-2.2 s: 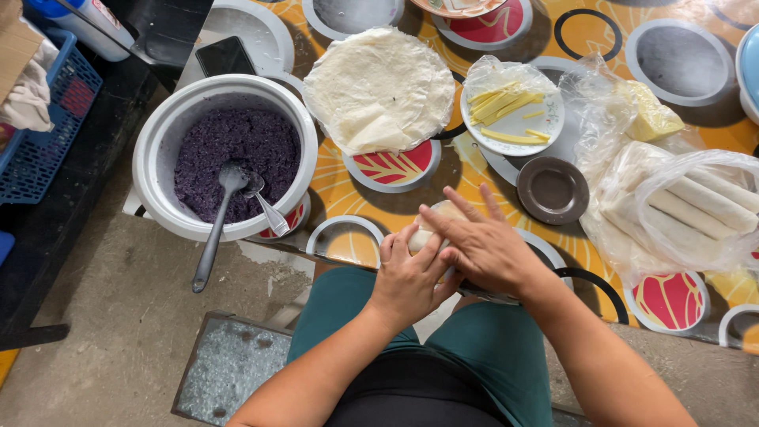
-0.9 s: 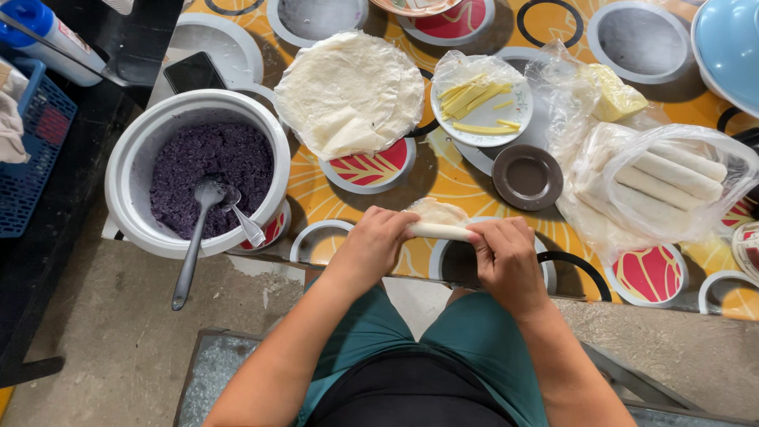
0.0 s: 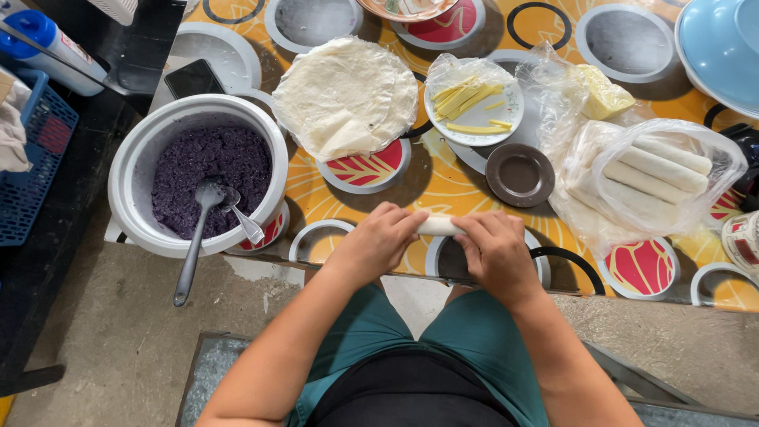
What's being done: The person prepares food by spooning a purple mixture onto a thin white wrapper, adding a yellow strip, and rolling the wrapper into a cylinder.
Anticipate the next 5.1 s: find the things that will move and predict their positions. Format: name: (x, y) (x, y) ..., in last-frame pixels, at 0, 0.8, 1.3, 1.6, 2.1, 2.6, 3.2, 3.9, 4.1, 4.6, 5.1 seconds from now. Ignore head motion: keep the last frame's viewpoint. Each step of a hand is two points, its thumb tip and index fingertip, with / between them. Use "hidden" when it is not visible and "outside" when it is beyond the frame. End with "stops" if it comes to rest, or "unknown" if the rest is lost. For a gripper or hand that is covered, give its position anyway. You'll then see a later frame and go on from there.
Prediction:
rolled white spring roll: (439, 225) (442, 221) (433, 212) (446, 241) (671, 186) (643, 153) (656, 159) (663, 168) stops
left hand: (413, 238)/(425, 215) (424, 234)/(439, 221) (427, 220)/(433, 196) (451, 222)/(459, 222) (600, 205)/(598, 176) (598, 193)/(624, 145) (592, 173)/(614, 157) (579, 209)/(602, 169) (502, 207)/(514, 175) (358, 140)/(353, 120) (359, 98)/(357, 101)
right hand: (456, 239)/(453, 220) (460, 234)/(446, 222) (450, 218)/(443, 203) (477, 247)/(463, 225) (704, 211)/(705, 187) (642, 176)/(633, 165) (669, 191)/(673, 177) (698, 214)/(703, 207) (686, 216)/(697, 207) (661, 212)/(671, 203) (648, 253)/(652, 246)

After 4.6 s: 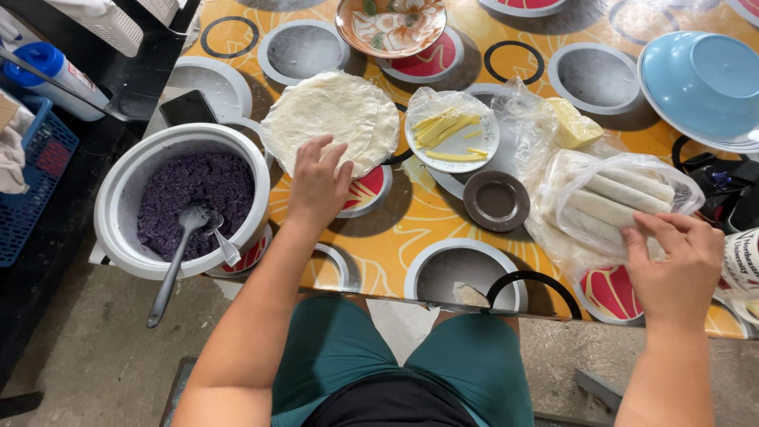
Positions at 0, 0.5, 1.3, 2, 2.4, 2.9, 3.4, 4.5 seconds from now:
round thin white wrapper: (331, 121) (330, 120) (410, 246) (412, 240) (409, 226) stops
torn white wrapper piece: hidden (280, 171) (280, 171) (280, 171) (305, 175) (373, 235) (394, 308) (399, 260)
left hand: (349, 164)/(344, 146) (351, 126)/(348, 128) (403, 184)/(404, 167) (358, 270)/(368, 256) (358, 220)/(337, 192) (370, 260)/(376, 255) (382, 284)/(393, 270) (345, 289)/(354, 276)
right hand: (632, 236)/(641, 227) (619, 274)/(622, 267) (458, 233)/(457, 192) (433, 307)/(424, 291) (419, 307)/(416, 287) (426, 305)/(461, 245) (443, 309)/(448, 298) (416, 316)/(408, 305)

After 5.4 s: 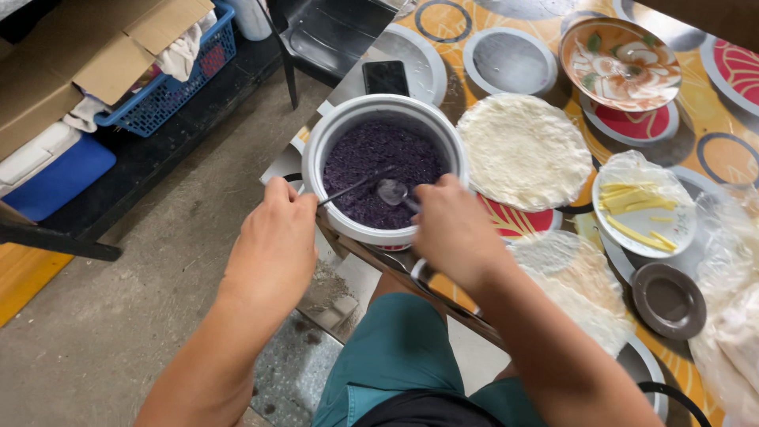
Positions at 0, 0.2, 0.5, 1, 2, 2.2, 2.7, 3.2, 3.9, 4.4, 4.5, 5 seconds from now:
black plastic spatula: (346, 191) (355, 130) (369, 94) (363, 94) (346, 84) (350, 89) (346, 87) (334, 97) (543, 299) (540, 294) (540, 293) (533, 288)
metal spoon: (406, 199) (424, 175) (424, 132) (396, 156) (387, 169) (377, 184) (383, 214) (441, 190) (603, 339) (606, 338) (603, 337) (597, 331)
left hand: (302, 225)/(306, 210) (313, 181)/(316, 166) (337, 144)/(343, 128) (333, 144)/(337, 127) (322, 146)/(331, 127) (326, 149)/(333, 131) (324, 150)/(332, 131) (327, 157)/(340, 144) (495, 293)/(529, 287) (501, 286)/(532, 281) (499, 285)/(530, 279) (490, 282)/(521, 277)
right hand: (416, 216)/(415, 198) (467, 187)/(461, 173) (447, 157)/(439, 144) (425, 188)/(411, 169) (428, 192)/(406, 179) (416, 200)/(392, 188) (422, 226)/(399, 218) (484, 210)/(465, 198) (642, 367)/(635, 356) (643, 365)/(637, 357) (641, 363)/(635, 355) (632, 355)/(629, 348)

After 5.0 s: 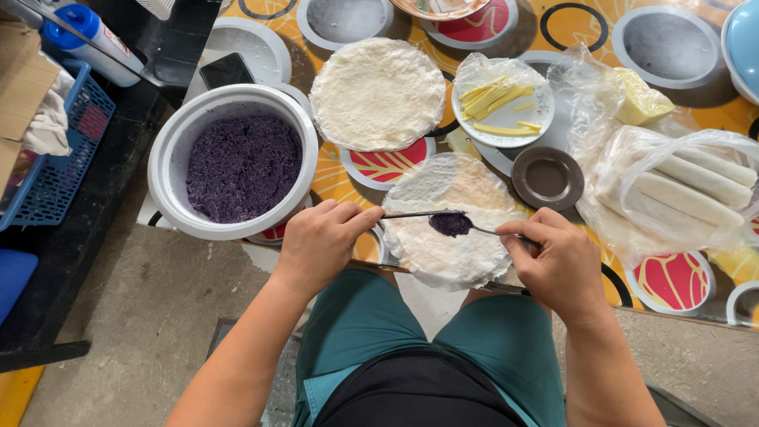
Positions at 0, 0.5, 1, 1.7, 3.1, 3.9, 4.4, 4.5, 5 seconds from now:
black plastic spatula: (409, 215) (407, 214) (408, 215) (402, 223) (392, 214) (399, 228) (390, 243) stops
metal spoon: (476, 228) (475, 226) (474, 226) (483, 216) (459, 239) (453, 239) stops
left hand: (354, 227)/(378, 210) (352, 227)/(376, 209) (354, 225)/(379, 209) (350, 234)/(373, 218) (336, 233)/(359, 215) (353, 241)/(370, 225) (347, 256)/(351, 243) stops
right hand: (504, 236)/(501, 231) (502, 237)/(498, 230) (503, 237)/(498, 231) (512, 230)/(509, 223) (494, 262)/(489, 249) (482, 262)/(473, 250) (483, 263)/(478, 251) (480, 263)/(476, 251) (476, 262)/(473, 248)

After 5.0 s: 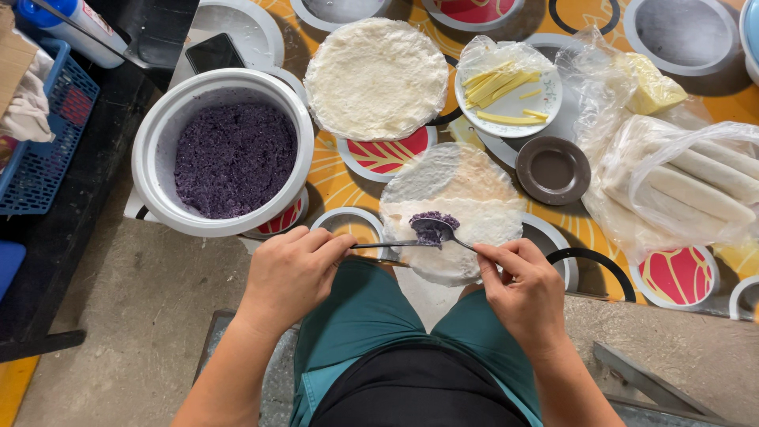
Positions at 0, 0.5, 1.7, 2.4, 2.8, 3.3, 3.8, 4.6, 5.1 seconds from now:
black plastic spatula: (388, 244) (392, 225) (395, 194) (403, 191) (404, 190) (403, 189) (397, 183) (399, 187) (438, 215)
metal spoon: (453, 236) (459, 234) (491, 231) (465, 228) (491, 228) (495, 222) (505, 229) (510, 227) (516, 225)
left hand: (344, 258)/(348, 243) (344, 246)/(354, 226) (387, 242)/(374, 233) (404, 238)/(384, 217) (404, 237)/(383, 218) (403, 237)/(378, 221) (397, 228)/(376, 217) (396, 225)/(380, 217) (385, 234)/(406, 210)
right hand: (479, 258)/(475, 244) (487, 254)/(483, 243) (521, 250)/(522, 236) (504, 246)/(491, 230) (531, 249)/(520, 234) (532, 242)/(524, 228) (541, 247)/(538, 232) (545, 246)/(541, 231) (548, 238)/(545, 227)

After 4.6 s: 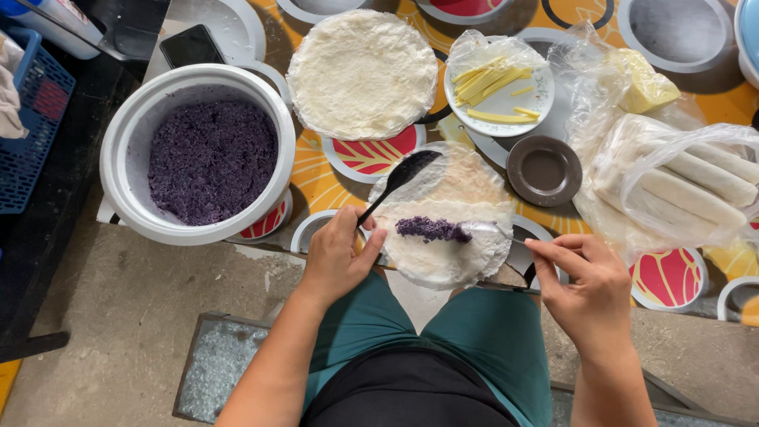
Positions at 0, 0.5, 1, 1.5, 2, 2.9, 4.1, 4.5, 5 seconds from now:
black plastic spatula: (387, 192) (426, 225) (411, 217) (383, 220) (220, 226) (148, 216) (417, 237) (424, 233) (428, 232)
metal spoon: (500, 235) (507, 233) (509, 230) (511, 233) (440, 199) (215, 125) (500, 229) (513, 233) (505, 237)
left hand: (383, 232)/(367, 224) (371, 244)/(393, 220) (366, 236)/(374, 217) (338, 246)/(348, 230) (225, 264)/(233, 247) (158, 264)/(163, 233) (372, 256)/(398, 231) (375, 247)/(402, 229) (375, 249)/(397, 229)
right hand: (536, 255)/(533, 240) (540, 247)/(537, 235) (544, 249)/(543, 236) (551, 256)/(547, 242) (485, 217)/(484, 208) (246, 132)/(237, 129) (537, 248)/(532, 237) (549, 250)/(547, 240) (537, 253)/(536, 242)

